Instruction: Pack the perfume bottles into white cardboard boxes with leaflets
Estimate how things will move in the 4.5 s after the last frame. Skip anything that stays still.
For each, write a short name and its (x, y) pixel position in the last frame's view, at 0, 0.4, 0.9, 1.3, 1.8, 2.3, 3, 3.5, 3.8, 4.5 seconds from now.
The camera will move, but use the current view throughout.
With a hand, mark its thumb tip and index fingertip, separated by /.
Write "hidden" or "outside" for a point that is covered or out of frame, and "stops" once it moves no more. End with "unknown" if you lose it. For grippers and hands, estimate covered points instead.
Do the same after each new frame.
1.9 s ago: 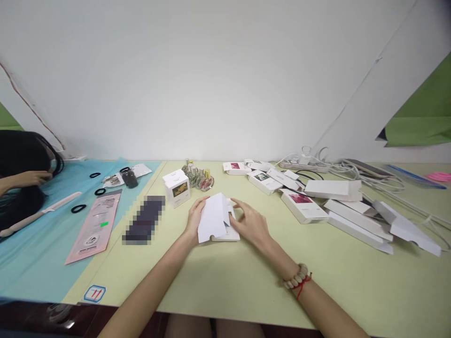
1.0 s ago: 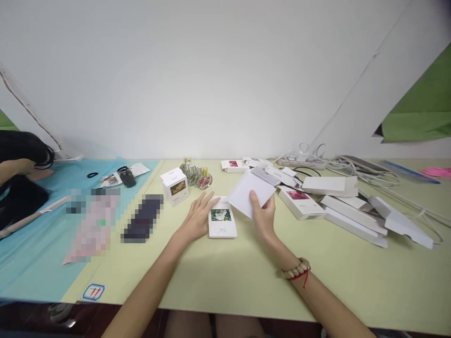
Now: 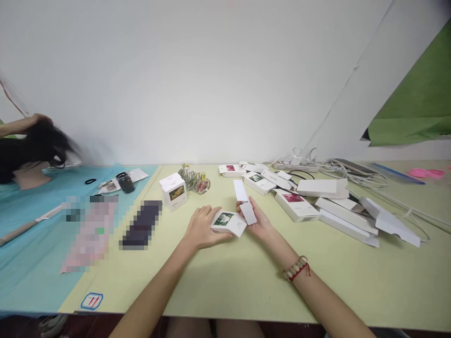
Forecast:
white cardboard insert: (245, 202) (239, 194) (241, 191) (236, 193) (235, 194) (235, 194) (239, 199) (232, 206) (229, 207) (211, 192)
white perfume box with green flower picture: (228, 223) (218, 217) (227, 235) (226, 238) (229, 239) (226, 234) (227, 236) (229, 222) (228, 217) (218, 209)
left hand: (233, 237)/(224, 210) (211, 208)/(209, 199) (228, 217)/(222, 203) (231, 225)/(228, 214) (233, 227)/(229, 216) (228, 222)/(217, 205) (231, 223)/(218, 204) (225, 224)/(213, 204) (225, 224)/(215, 206) (207, 205)/(208, 207)
right hand: (249, 195)/(240, 200) (249, 192)/(238, 190) (247, 194)/(245, 188) (245, 197)/(252, 182) (245, 198)/(258, 180) (248, 197)/(258, 179) (250, 196)/(252, 183) (249, 200)/(243, 199) (242, 205)/(240, 202) (253, 196)/(250, 189)

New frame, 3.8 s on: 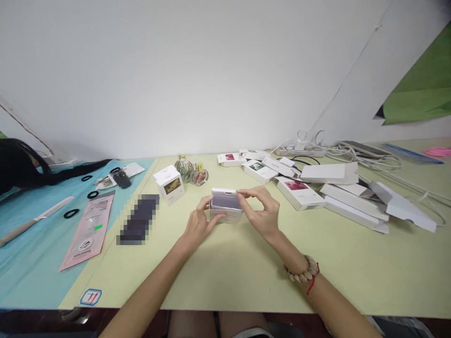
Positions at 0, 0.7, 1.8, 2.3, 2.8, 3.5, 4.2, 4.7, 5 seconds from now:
white cardboard insert: (225, 199) (206, 185) hidden hidden hidden hidden hidden hidden hidden
white perfume box with green flower picture: (225, 210) (214, 202) hidden hidden (217, 235) (209, 231) (204, 203) (199, 202) (202, 205)
round green glass perfume bottle: (188, 172) (188, 172) (188, 172) (188, 172) (188, 172) (189, 170) (209, 174) (215, 174) (205, 164)
pink glass perfume bottle with yellow cap: (200, 175) (200, 175) (200, 175) (207, 170) (206, 169) (204, 165) stops
left hand: (223, 217)/(211, 199) (202, 198)/(204, 200) unknown
right hand: (240, 197)/(237, 194) (251, 187)/(249, 179) (202, 190)/(209, 169) (204, 179)/(213, 164) (203, 177)/(215, 159) (193, 174)/(191, 163) (207, 182)/(206, 177) (213, 178)/(210, 165) (208, 164)/(207, 147)

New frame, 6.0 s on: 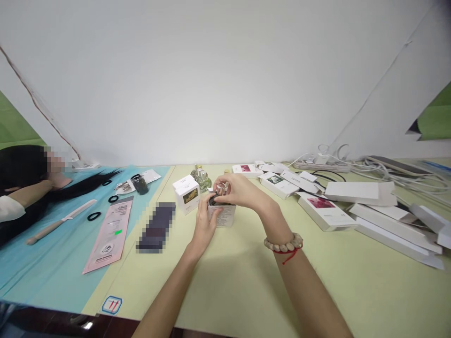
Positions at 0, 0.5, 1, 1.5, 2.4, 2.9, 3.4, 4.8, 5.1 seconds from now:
left hand: (220, 209)/(215, 195) (220, 210)/(215, 197) (220, 210)/(214, 197) (221, 210)/(214, 196) (219, 209)/(223, 204) stops
right hand: (218, 197)/(216, 193) (219, 196)/(220, 193) (219, 200)/(224, 206) (225, 202)/(217, 200) (228, 199)/(222, 197) (230, 203)/(222, 197) (230, 206)/(223, 202) (232, 203)/(234, 210) (230, 205)/(227, 208)

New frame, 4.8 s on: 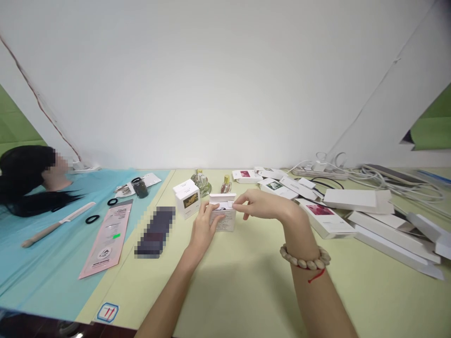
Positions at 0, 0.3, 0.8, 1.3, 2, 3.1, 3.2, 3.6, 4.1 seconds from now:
white perfume box with green flower picture: (224, 216) (225, 216) (224, 214) (224, 217) (224, 217) (225, 218) (225, 218) (221, 212) (207, 207)
left hand: (221, 215)/(220, 207) (219, 215)/(220, 207) (218, 215)/(218, 207) (218, 214)/(219, 210) (217, 215)/(218, 213) (219, 216)/(219, 206) (222, 216)/(219, 207) (227, 222)/(215, 201) (204, 209)/(199, 198)
right hand: (233, 209)/(235, 215) (230, 210)/(228, 213) (227, 193)/(223, 192) (228, 204)/(225, 205) (227, 205)/(223, 205) (227, 212)/(223, 207) (225, 212)/(224, 206) (213, 208)/(218, 198) (220, 218)/(228, 203)

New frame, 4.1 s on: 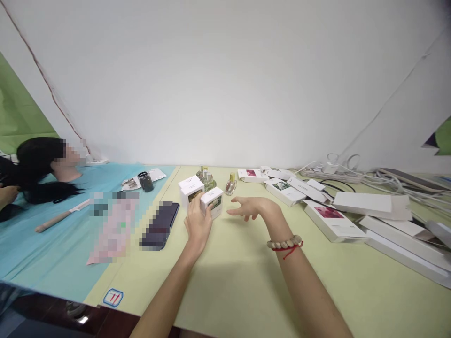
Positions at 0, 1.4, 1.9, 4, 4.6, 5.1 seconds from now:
white perfume box with green flower picture: (212, 204) (197, 204) stops
white perfume box with printed text: (307, 191) hidden (303, 182) (264, 220) (259, 219) (259, 219)
white cardboard insert: (369, 204) (369, 204) (369, 204) (360, 204) (352, 188) (344, 173)
left hand: (209, 205)/(204, 194) (229, 224)/(236, 223) (231, 226)/(238, 227) (235, 220)/(234, 221) (228, 222)/(228, 225) (235, 221)/(236, 211)

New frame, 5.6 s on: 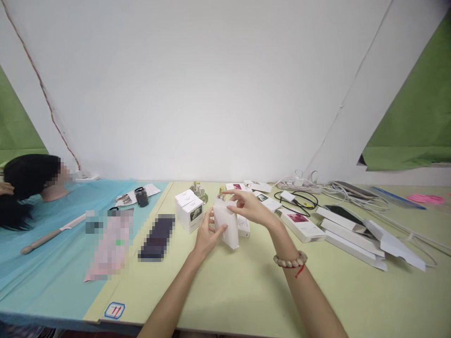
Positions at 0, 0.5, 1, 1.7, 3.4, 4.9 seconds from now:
white cardboard insert: (226, 223) (228, 239) (231, 233) (232, 228) (223, 217) (227, 220)
left hand: (224, 225)/(215, 208) (227, 228)/(219, 211) (239, 246)/(222, 214) (241, 241)/(223, 214) (231, 230)/(215, 209) (230, 227)/(217, 209)
right hand: (232, 207)/(223, 195) (230, 226)/(223, 213) (229, 222)/(222, 217) (236, 219)/(231, 209) (229, 222)/(224, 212) (233, 218)/(227, 208)

